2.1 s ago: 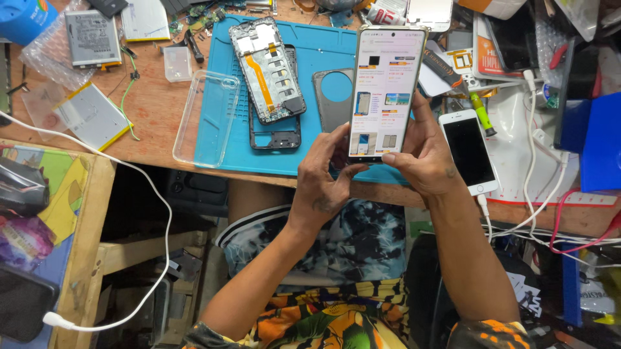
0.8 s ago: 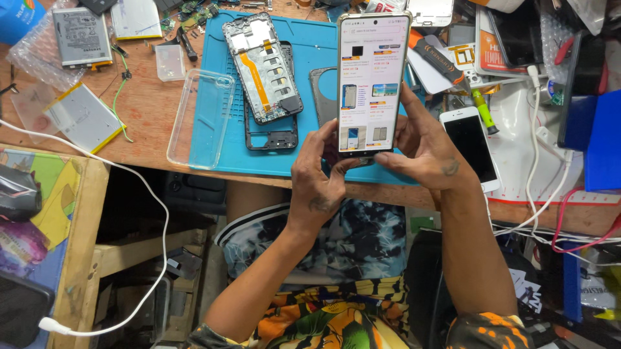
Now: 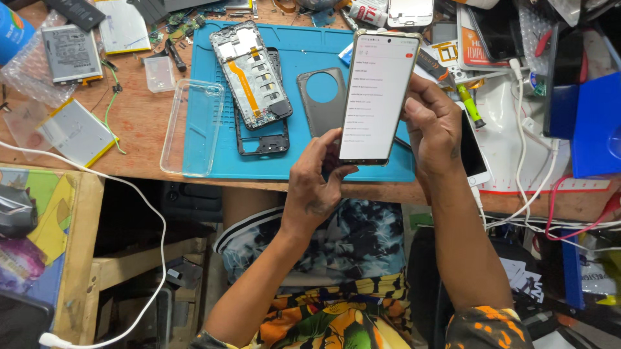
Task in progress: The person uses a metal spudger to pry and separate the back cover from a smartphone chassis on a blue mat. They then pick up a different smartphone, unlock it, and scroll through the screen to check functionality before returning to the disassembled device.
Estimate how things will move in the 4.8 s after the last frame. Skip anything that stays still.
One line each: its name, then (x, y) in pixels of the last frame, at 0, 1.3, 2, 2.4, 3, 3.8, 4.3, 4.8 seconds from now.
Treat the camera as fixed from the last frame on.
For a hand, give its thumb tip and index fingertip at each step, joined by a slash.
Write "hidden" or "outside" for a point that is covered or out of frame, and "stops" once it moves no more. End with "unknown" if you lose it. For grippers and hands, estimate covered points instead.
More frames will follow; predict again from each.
smartphone with lit screen: (377, 97) (374, 97) (368, 92) (370, 95) (379, 99) (391, 103) (388, 110) (397, 93)
black back cover with round cutout: (324, 107) (324, 107) (324, 107) (324, 107) (324, 107) (324, 107) (329, 115) (333, 120)
left hand: (349, 167)/(344, 130) (359, 169)/(343, 126) (350, 164)/(334, 122) (350, 165)/(336, 125) (360, 171)/(345, 128) (349, 169)/(352, 149) (349, 160)/(352, 156) (348, 156)/(348, 159)
right hand: (410, 108)/(400, 75) (396, 118)/(394, 75) (382, 159)/(392, 67) (392, 143)/(390, 70) (408, 96)/(401, 73) (429, 85)/(405, 80) (419, 89)/(400, 88) (441, 47)/(404, 44)

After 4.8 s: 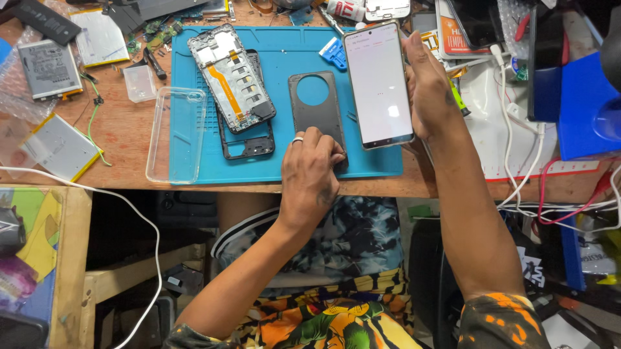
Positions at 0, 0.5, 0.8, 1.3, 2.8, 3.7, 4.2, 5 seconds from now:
smartphone with lit screen: (379, 85) (372, 84) (372, 85) (357, 85) (345, 87) (361, 97) (366, 115) (367, 116)
right hand: (420, 36)/(384, 35) (405, 38)/(374, 36) (403, 40)/(374, 49) (384, 65)/(389, 59) (398, 193)/(445, 138) (358, 146)/(396, 90) (355, 162)/(391, 103) (386, 118)/(406, 87)

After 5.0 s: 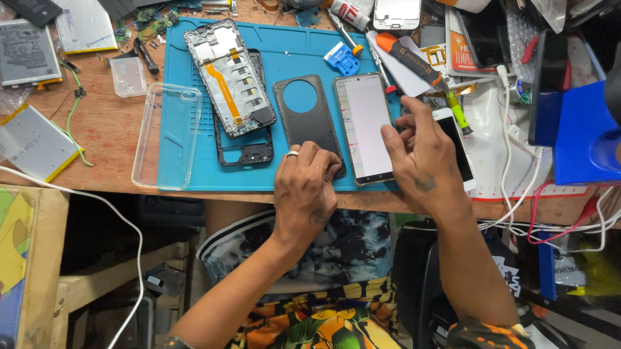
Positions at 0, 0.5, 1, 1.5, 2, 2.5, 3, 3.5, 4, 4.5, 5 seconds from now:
smartphone with lit screen: (367, 128) (367, 126) (367, 126) (398, 89) (380, 99) stops
right hand: (386, 131)/(406, 100) (391, 109)/(389, 94) (392, 107)/(382, 107) (428, 74)/(417, 77) (431, 97)/(431, 80) (416, 109)/(417, 91) (408, 115)/(411, 93) (399, 114)/(405, 88) (384, 143)/(386, 125) (409, 123)/(404, 91) (388, 149)/(379, 146)

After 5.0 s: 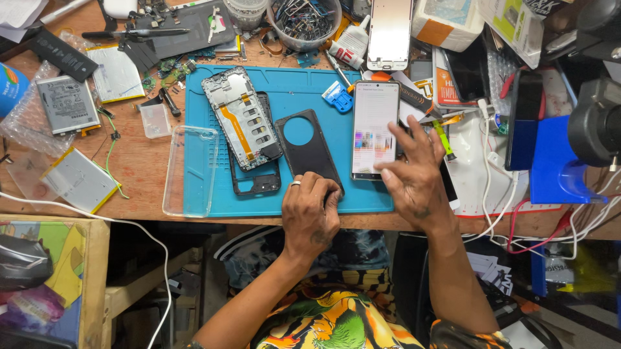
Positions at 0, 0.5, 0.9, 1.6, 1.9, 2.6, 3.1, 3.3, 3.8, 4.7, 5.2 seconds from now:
smartphone with lit screen: (375, 130) (375, 130) (375, 130) (375, 130) (375, 130) (375, 130) (375, 130) (375, 130) (375, 130) (378, 128) (386, 110)
right hand: (384, 173)/(376, 169) (403, 144)/(398, 120) (397, 141)/(392, 118) (378, 181)/(397, 153) (388, 157)/(410, 131) (407, 169)/(391, 160) (394, 180)/(381, 170) (383, 185)/(371, 169) (402, 171)/(400, 150) (362, 181)/(406, 139) (366, 162)/(417, 123)

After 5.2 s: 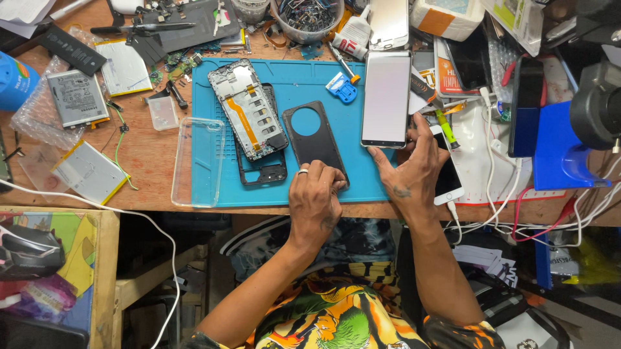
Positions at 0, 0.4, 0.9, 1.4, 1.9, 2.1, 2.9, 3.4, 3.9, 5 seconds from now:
metal tweezers: hidden (379, 159) (375, 175) stops
right hand: (368, 152)/(417, 112) (379, 175)/(391, 148) (381, 187)/(381, 172) (400, 129)/(412, 110) (403, 116)/(400, 104) (410, 118)/(408, 105) (385, 174)/(388, 159) (346, 191)/(349, 177) stops

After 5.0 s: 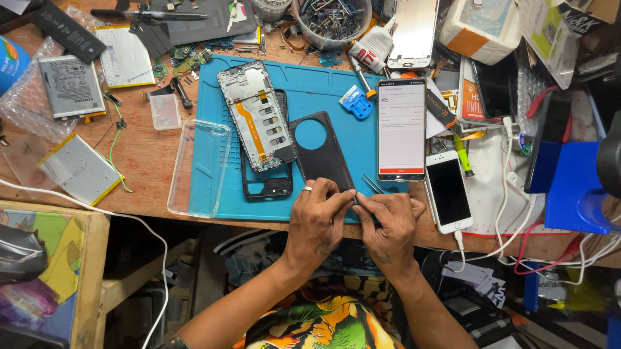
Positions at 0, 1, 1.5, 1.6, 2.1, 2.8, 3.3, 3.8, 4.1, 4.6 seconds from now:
left hand: (348, 203)/(351, 192) (343, 198)/(344, 201) (340, 203)/(343, 204) (340, 205)/(343, 205) (344, 206)/(348, 186) (342, 199)/(344, 201) stops

